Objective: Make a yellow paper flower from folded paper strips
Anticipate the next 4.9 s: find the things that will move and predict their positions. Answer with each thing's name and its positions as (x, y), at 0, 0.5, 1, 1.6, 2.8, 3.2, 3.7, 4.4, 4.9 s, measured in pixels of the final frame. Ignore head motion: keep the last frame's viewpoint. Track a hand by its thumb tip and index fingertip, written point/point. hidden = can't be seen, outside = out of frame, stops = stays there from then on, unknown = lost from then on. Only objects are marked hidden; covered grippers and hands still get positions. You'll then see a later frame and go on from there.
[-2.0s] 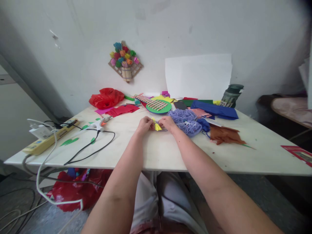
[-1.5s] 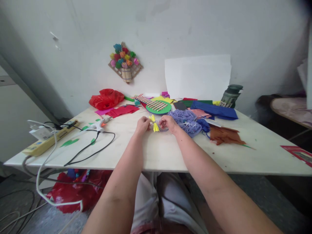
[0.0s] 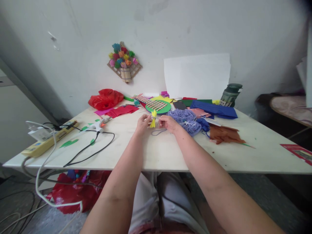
yellow folded paper bundle: (154, 120) (152, 120) (153, 123) (153, 123) (158, 127) (160, 129) (159, 130) (157, 131) (157, 127)
left hand: (152, 116)/(150, 119) (149, 114)/(148, 118) (151, 118)/(150, 119) (150, 116)/(148, 119) (155, 120)/(152, 122) (153, 120)/(151, 116) (150, 116)/(146, 113) (152, 117)/(148, 113) (140, 120)/(140, 117)
right hand: (158, 119)/(160, 121) (158, 118)/(158, 119) (159, 116)/(159, 119) (156, 118)/(158, 122) (157, 118)/(158, 122) (156, 121)/(158, 124) (155, 122)/(157, 125) (153, 128)/(154, 128) (155, 121)/(157, 124)

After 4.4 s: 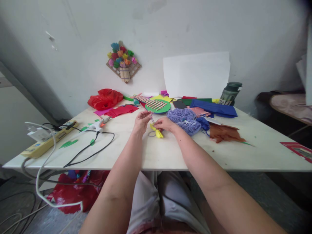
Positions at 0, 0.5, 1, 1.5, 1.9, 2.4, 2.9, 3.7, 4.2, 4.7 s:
yellow folded paper bundle: (156, 131) (157, 126) (158, 126) (159, 126) (157, 125) (155, 123) (155, 122) (154, 125) stops
left hand: (151, 116)/(148, 113) (139, 120)/(140, 116) (132, 119)/(134, 115) (156, 118)/(156, 117) (158, 121)/(157, 122) (154, 118)/(153, 120) (154, 118)/(154, 120) (156, 123)/(156, 119) stops
right hand: (153, 128)/(154, 127) (155, 120)/(157, 123) unknown

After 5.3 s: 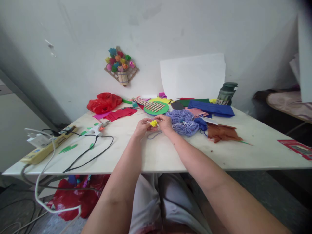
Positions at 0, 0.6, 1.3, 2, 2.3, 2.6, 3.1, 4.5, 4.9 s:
right hand: (156, 119)/(153, 119) (155, 120)/(153, 119) (156, 119)/(154, 119) (154, 120)/(155, 120) (154, 120)/(155, 120) (154, 120)/(155, 120) (158, 116)/(159, 118) (155, 120)/(156, 120) (154, 124)/(154, 121)

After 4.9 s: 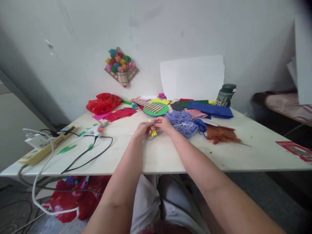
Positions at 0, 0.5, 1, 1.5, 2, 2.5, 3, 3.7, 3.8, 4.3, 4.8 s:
yellow folded paper bundle: (153, 129) (153, 130) (152, 121) (150, 118) (148, 117) (149, 117) (144, 117) (143, 118) (143, 118) (144, 118) (151, 119)
tangled purple yarn: (182, 123) (182, 123) (182, 123) (182, 123) (182, 123) (182, 123) (182, 123) (180, 123) (179, 120) (167, 127) (168, 129)
left hand: (154, 122)/(153, 126) (154, 122)/(153, 125) (157, 123)/(159, 127) (153, 121)/(154, 120) (150, 120)/(150, 120) (150, 120)/(151, 119) (147, 119)/(148, 117) (147, 118)/(148, 119) (148, 118)/(148, 119) (150, 116)/(149, 118) (157, 119)/(156, 118)
right hand: (153, 125)/(153, 121) (151, 125)/(153, 122) (156, 119)/(157, 115) (154, 119)/(154, 114) (153, 120)/(154, 119) (152, 121)/(152, 122) (151, 123)/(152, 123) (175, 120)/(176, 116) (181, 112)/(181, 109) (167, 121)/(166, 118) (180, 116)/(180, 114)

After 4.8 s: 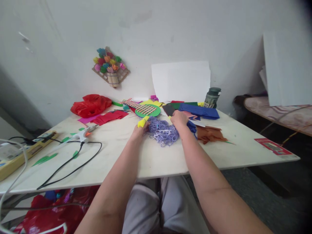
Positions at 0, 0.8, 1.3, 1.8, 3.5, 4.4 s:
yellow folded paper bundle: (143, 122) (151, 124) (150, 123) (145, 120) (144, 120) (135, 121)
tangled purple yarn: (162, 131) (162, 131) (162, 131) (162, 131) hidden (171, 128)
black-handled scissors: hidden (178, 127) (174, 124) (171, 121) hidden (162, 113)
left hand: (150, 122)/(148, 121) (155, 126)/(155, 125) (156, 125)/(155, 122) (150, 122)/(150, 121) (150, 121)/(152, 122) (140, 121)/(140, 123)

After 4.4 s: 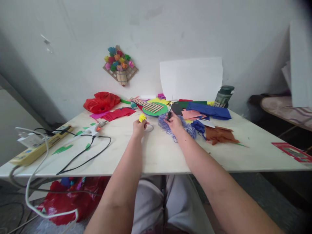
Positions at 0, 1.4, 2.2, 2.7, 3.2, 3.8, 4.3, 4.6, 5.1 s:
yellow folded paper bundle: (142, 118) (149, 124) (150, 123) (149, 123) (152, 122) (153, 122) (151, 120) (152, 120) (149, 118)
black-handled scissors: (170, 110) (158, 127) (158, 126) (159, 127) (158, 126) stops
left hand: (147, 119)/(147, 120) (147, 128)/(147, 130) (148, 123)/(147, 124) (149, 122)/(147, 123) (150, 122)/(150, 123) (151, 123)/(150, 123) stops
right hand: (169, 118)/(168, 113) (156, 126)/(158, 131) (159, 124)/(159, 130) (160, 124)/(160, 132) (159, 124)/(158, 130) (157, 124)/(160, 128) (158, 124)/(157, 121) (156, 128)/(155, 119) (158, 125)/(155, 127)

